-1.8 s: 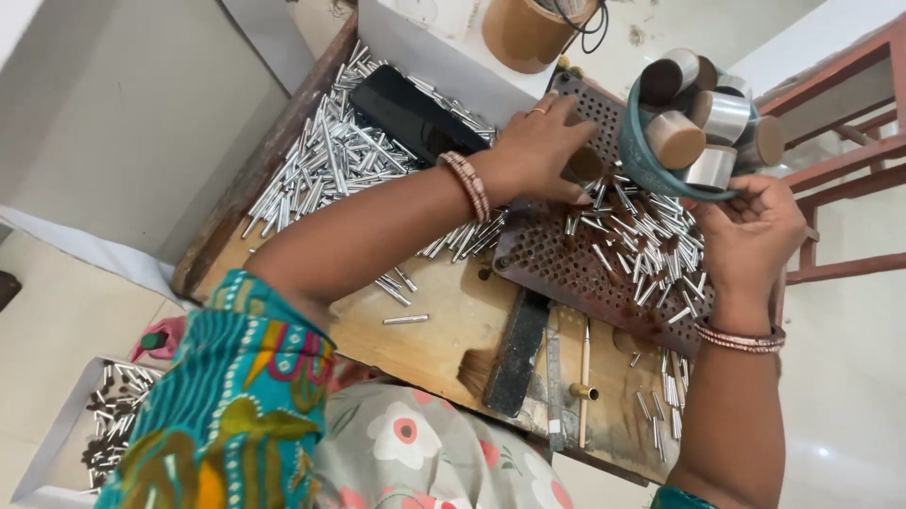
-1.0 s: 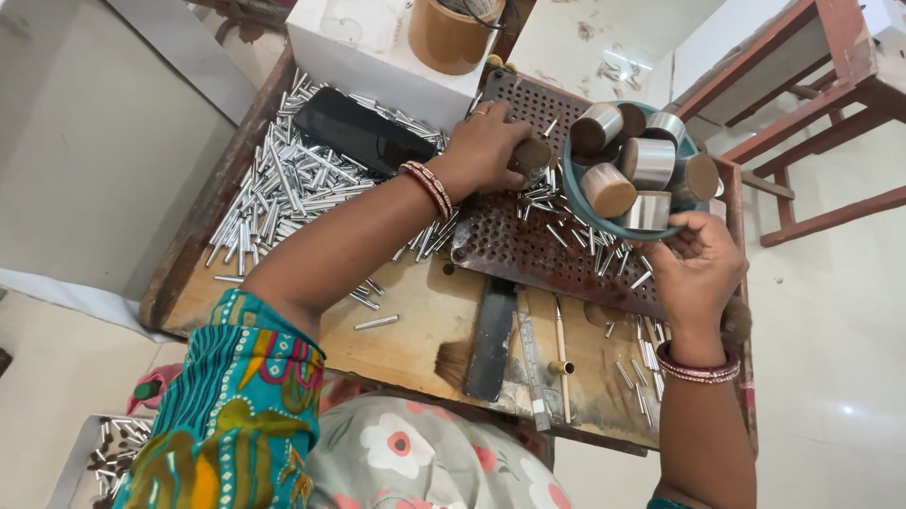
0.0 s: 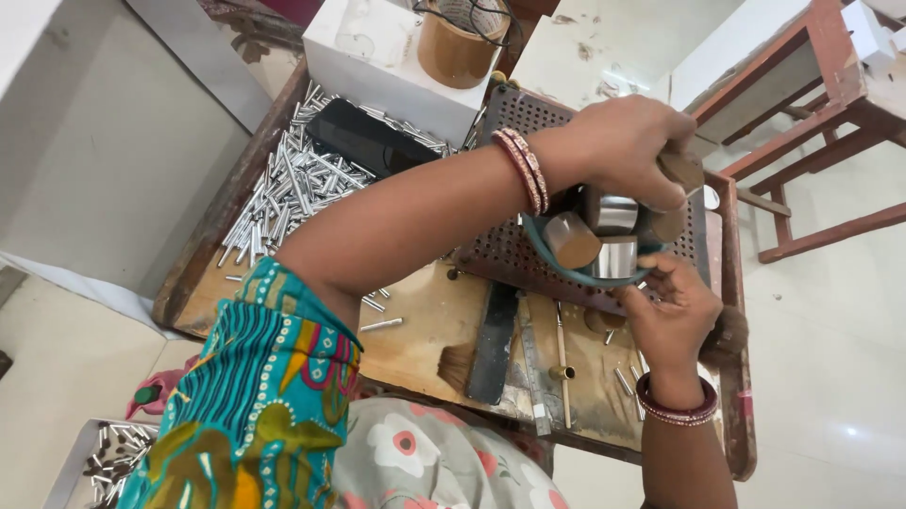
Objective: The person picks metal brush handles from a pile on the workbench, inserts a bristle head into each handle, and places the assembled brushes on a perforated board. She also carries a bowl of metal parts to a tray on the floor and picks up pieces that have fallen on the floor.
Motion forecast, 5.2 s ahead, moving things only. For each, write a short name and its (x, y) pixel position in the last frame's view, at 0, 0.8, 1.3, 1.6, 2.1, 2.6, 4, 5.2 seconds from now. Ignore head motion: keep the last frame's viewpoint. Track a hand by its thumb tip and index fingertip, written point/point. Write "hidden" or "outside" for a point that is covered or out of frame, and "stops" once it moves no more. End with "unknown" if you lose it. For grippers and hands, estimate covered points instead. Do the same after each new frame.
teal bowl of bristle bundles: (597, 226) (579, 235) (565, 231) (504, 240) (278, 299) (179, 234) (93, 351) (89, 328)
foil-wrapped brown bristle bundle: (679, 170) (641, 192) (640, 184) (590, 176) (379, 214) (239, 209) (78, 341) outside
foil-wrapped brown bristle bundle: hidden hidden (563, 163) (479, 176) (228, 262) (129, 232) (52, 381) (18, 353)
left hand: (676, 195)/(667, 148) (685, 183)/(652, 171) (546, 92)/(557, 120) (423, 181)/(436, 180) (174, 297)/(198, 304) (122, 261)/(105, 270) (67, 389)/(62, 385) (82, 361)/(72, 371)
right hand: (621, 280)/(639, 260) (609, 290)/(624, 271) (605, 292)/(619, 275) (555, 290)/(574, 278) (365, 308)/(363, 289) (258, 231)/(233, 204) (312, 201)/(307, 190) (298, 183)/(297, 174)

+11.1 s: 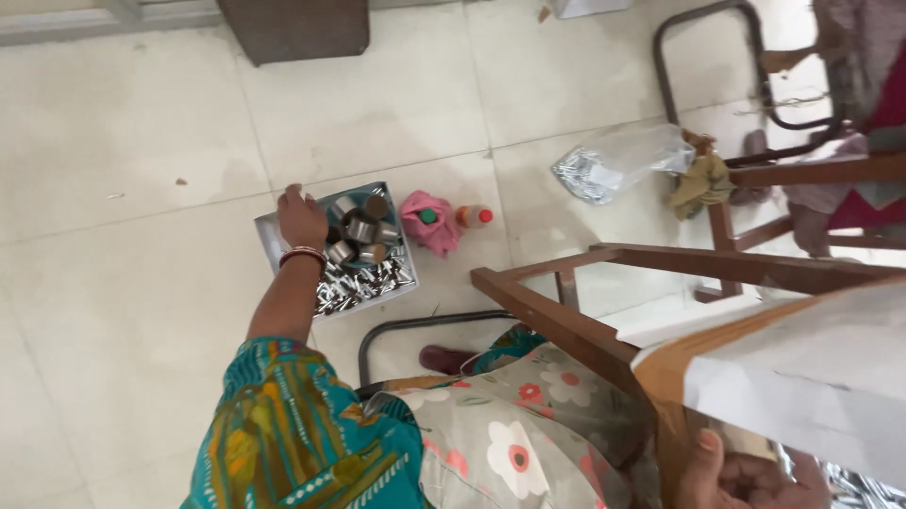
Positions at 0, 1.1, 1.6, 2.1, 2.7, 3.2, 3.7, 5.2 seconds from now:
left hand: (317, 200)/(310, 185) outside (810, 485)/(839, 457) (806, 471)/(831, 449) (809, 467)/(829, 448) (808, 467)/(828, 450) (801, 460)/(825, 442) (805, 458)/(827, 442)

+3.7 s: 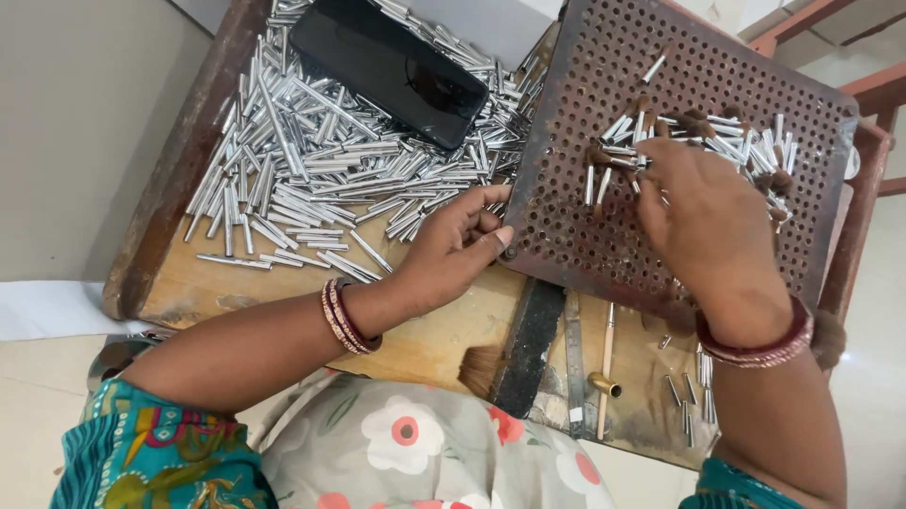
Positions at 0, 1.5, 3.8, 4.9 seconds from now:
right hand: (650, 185)/(646, 153) (635, 196)/(610, 187) unknown

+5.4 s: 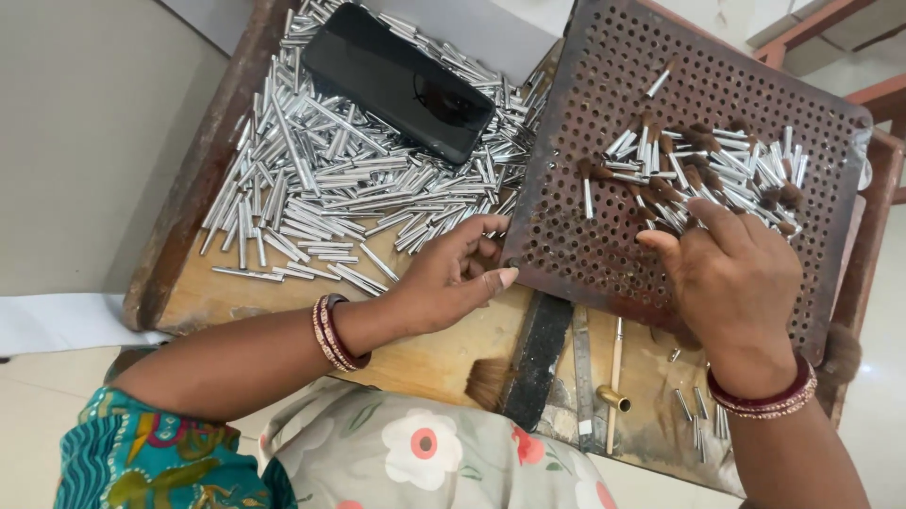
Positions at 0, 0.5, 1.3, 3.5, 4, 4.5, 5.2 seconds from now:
left hand: (512, 277)/(515, 231) (508, 275)/(510, 231) (505, 273)/(512, 231) (527, 210)/(538, 199) (472, 256)/(483, 215) (485, 261)/(507, 216) (492, 260)/(503, 221)
right hand: (647, 241)/(697, 251) (660, 219)/(693, 243) (637, 195)/(648, 188) unknown

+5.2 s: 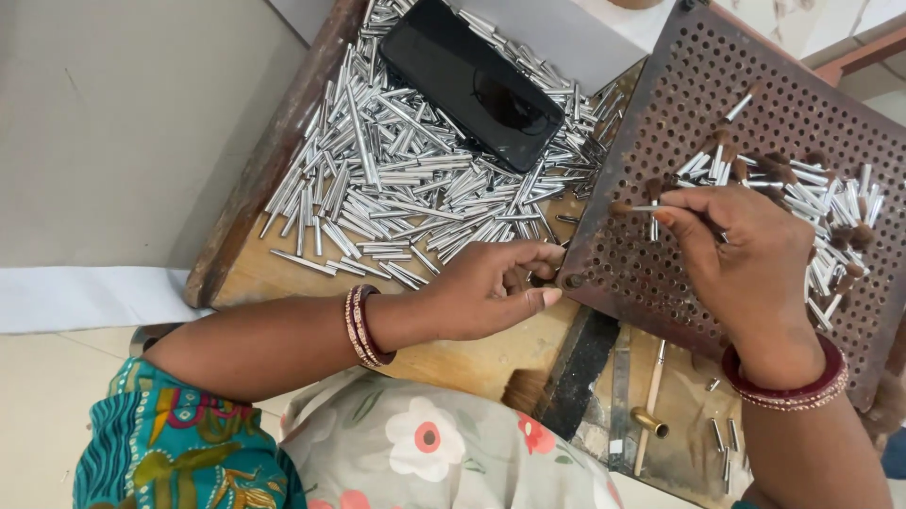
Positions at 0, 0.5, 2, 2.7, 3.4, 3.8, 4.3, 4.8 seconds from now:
small brush with silver ferrule: hidden hidden hidden hidden hidden hidden (650, 175) (619, 192)
left hand: (551, 299)/(564, 259) (550, 315)/(561, 262) (545, 307)/(551, 274) (543, 315)/(550, 275) (545, 316)/(551, 276) (544, 325)/(550, 283) stops
right hand: (665, 205)/(674, 202) (612, 198)/(657, 196) (610, 201)/(661, 203) (687, 187)/(680, 160) (640, 190)/(651, 184) (637, 170)/(661, 159) (680, 177)/(677, 166) (633, 184)/(660, 183)

